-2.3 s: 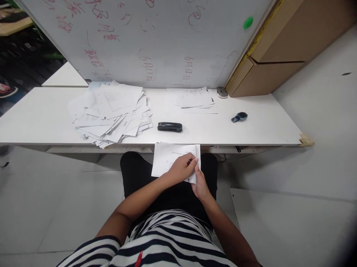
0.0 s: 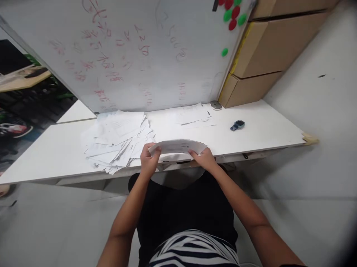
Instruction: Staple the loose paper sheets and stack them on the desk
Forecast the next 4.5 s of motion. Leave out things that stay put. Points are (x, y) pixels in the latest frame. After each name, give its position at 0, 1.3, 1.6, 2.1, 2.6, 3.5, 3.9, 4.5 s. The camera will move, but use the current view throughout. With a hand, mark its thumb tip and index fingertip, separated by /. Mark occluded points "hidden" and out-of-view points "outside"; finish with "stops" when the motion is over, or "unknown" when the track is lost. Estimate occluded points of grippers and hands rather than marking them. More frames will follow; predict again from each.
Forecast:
set of printed sheets with logos: (177, 148) (199, 160) (214, 164) (209, 165) (207, 164) stops
left hand: (161, 146)/(159, 146) (168, 150)/(171, 149) (180, 133)/(181, 133) (179, 145)/(181, 142) (179, 148)/(180, 143) (193, 131)/(187, 125) (194, 134)/(188, 127) (185, 125)/(186, 125)
right hand: (191, 150)/(191, 145) (207, 169)/(209, 165) (221, 168)/(222, 165) (219, 168)/(218, 167) stops

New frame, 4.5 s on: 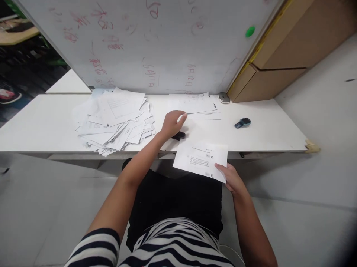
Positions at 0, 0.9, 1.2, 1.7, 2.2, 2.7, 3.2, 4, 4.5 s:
set of printed sheets with logos: (201, 159) (204, 158) (203, 158) (207, 137) (193, 106) (196, 104) stops
left hand: (185, 115)/(187, 115) (172, 138)/(168, 136) (171, 138)/(170, 134) (174, 137)/(170, 134) (173, 135)/(168, 132) (173, 135)/(169, 131) (174, 135)/(170, 131) (133, 116)/(127, 111) (129, 117)/(128, 112)
right hand: (214, 164)/(212, 162) (219, 164)/(216, 159) (217, 164)/(214, 158) (217, 144)/(217, 138) (203, 105)/(205, 96) (208, 102)/(208, 97) (189, 117)/(196, 104) (193, 116)/(198, 106) (193, 117)/(197, 108)

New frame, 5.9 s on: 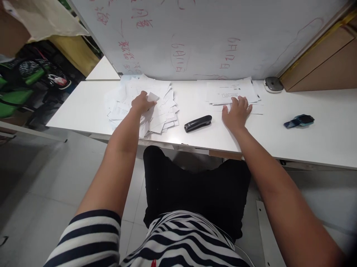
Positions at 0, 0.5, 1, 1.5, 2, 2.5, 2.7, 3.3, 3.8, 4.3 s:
paper sheet with boxed text: (150, 92) (158, 92) (219, 148) (249, 168) (255, 172) (348, 170) outside (211, 148) (207, 151) (208, 150)
paper sheet with QR code: hidden hidden (137, 95) (138, 98) (142, 107) (202, 139) (206, 148) (183, 157) (205, 167) (208, 166)
left hand: (156, 103)/(147, 95) (152, 90)/(151, 94) (203, 163)/(213, 157) (142, 115)/(140, 106) (139, 106)/(140, 112) (173, 133)/(172, 138) (184, 144)/(181, 149) (183, 151)/(188, 152) (191, 155)/(192, 151) (196, 162)/(196, 154)
right hand: (225, 107)/(231, 98) (226, 105)/(229, 97) (213, 151)/(210, 136) (242, 171)/(250, 156) (243, 175)/(253, 158) (281, 172)/(309, 155) (330, 169)/outside (224, 142)/(221, 139) (216, 145)/(214, 140) (218, 142)/(217, 132)

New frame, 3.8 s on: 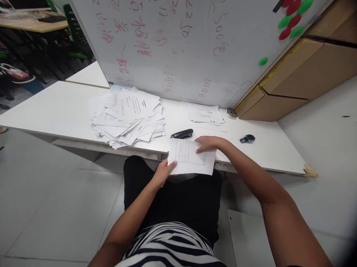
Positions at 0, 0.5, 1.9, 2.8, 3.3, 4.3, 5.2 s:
paper sheet with QR code: (191, 168) (193, 167) (198, 157) (201, 140) (214, 154) (216, 157) (215, 160)
left hand: (177, 161)/(177, 159) (181, 167)/(180, 161) (183, 155)/(184, 158) (192, 140)/(190, 142) (197, 147)/(196, 147) (185, 141)/(182, 136) (193, 144)/(187, 139)
right hand: (197, 153)/(196, 149) (199, 150)/(198, 142) (211, 166)/(227, 155) (208, 143)/(205, 140) (222, 166)/(217, 166) (225, 166)/(221, 166) (225, 170)/(222, 170)

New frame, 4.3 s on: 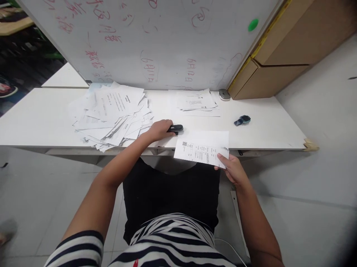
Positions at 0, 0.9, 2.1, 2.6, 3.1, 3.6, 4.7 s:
paper sheet with QR code: (202, 148) (202, 151) (201, 149) (203, 149) (204, 148) (230, 113) (193, 100)
left hand: (174, 134)/(170, 129) (183, 136)/(177, 131) (184, 135)/(188, 125) unknown
right hand: (217, 154)/(214, 154) (217, 158)/(214, 158) (215, 156)/(212, 157) (213, 156)/(213, 157) (214, 156)/(214, 156) (240, 124)/(240, 124) (202, 100)/(208, 96)

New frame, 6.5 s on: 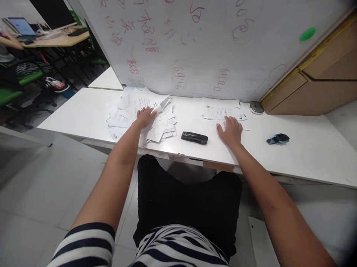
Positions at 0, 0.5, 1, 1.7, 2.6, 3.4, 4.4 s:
paper sheet with bold title: (150, 102) (149, 102) (151, 103) (152, 103) (157, 93) (179, 153) (203, 143)
left hand: (156, 111)/(153, 108) (152, 112)/(153, 111) (157, 118)/(151, 113) (156, 119)/(152, 117) (148, 104)/(146, 106) (151, 149)/(149, 153) (184, 145)/(182, 141)
right hand: (219, 125)/(225, 117) (221, 124)/(226, 117) (221, 124)/(226, 118) (222, 124)/(225, 119) (223, 123)/(225, 118) (202, 166)/(219, 144) (217, 150)/(215, 145)

